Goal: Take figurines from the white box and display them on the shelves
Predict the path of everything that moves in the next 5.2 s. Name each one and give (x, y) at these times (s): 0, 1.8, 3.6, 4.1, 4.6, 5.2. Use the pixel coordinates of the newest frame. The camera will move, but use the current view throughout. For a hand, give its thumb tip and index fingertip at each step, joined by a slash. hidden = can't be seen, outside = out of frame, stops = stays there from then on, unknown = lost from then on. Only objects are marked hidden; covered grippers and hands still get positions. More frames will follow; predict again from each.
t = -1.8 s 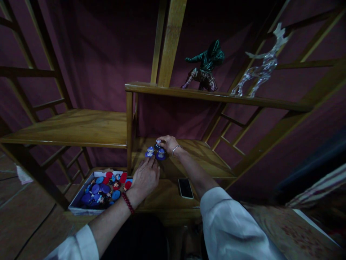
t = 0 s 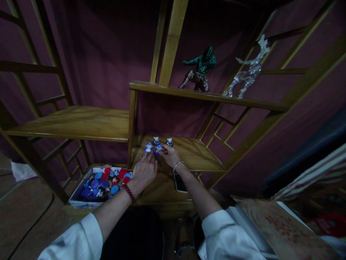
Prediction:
right hand: (158, 152)/(157, 147) (157, 153)/(158, 144) (113, 196)/(108, 196) unknown

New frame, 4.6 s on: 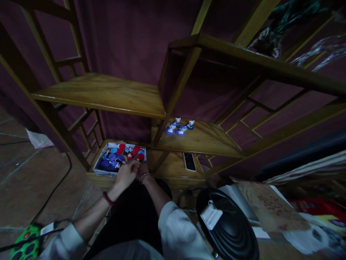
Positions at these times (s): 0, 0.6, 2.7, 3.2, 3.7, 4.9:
left hand: (136, 165)/(141, 165) (120, 165)/(122, 162) (137, 163)/(141, 162) (134, 159)/(137, 157) (133, 156)/(135, 155) (132, 162)/(135, 161)
right hand: (131, 169)/(133, 165) (133, 168)/(130, 166) (128, 170)/(129, 172) (131, 167)/(131, 168) (138, 164)/(137, 156) (142, 162)/(138, 160)

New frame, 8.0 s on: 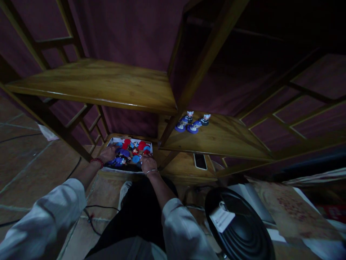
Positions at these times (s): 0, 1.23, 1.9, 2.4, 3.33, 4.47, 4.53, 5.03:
left hand: (117, 153)/(120, 147) (112, 154)/(116, 155) (114, 155)/(117, 156) (114, 159)/(119, 155) (120, 160)/(124, 155) unknown

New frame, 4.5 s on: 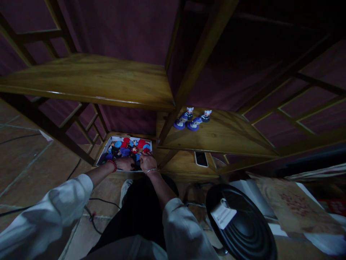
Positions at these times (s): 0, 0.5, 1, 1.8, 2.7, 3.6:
right hand: (142, 160)/(139, 161) (145, 157)/(141, 155) (148, 157)/(144, 153) stops

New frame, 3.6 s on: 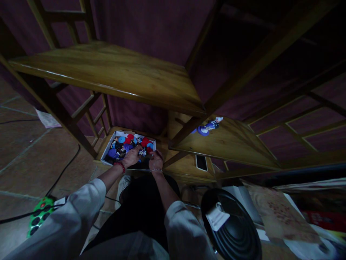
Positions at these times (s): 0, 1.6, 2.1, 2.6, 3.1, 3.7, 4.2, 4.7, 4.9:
left hand: (140, 155)/(143, 150) (138, 156)/(145, 155) (139, 157)/(147, 152) (141, 151)/(147, 146) (145, 151)/(151, 147) (143, 158)/(149, 158) (135, 152)/(141, 151) (143, 155)/(147, 154) (142, 157)/(147, 154)

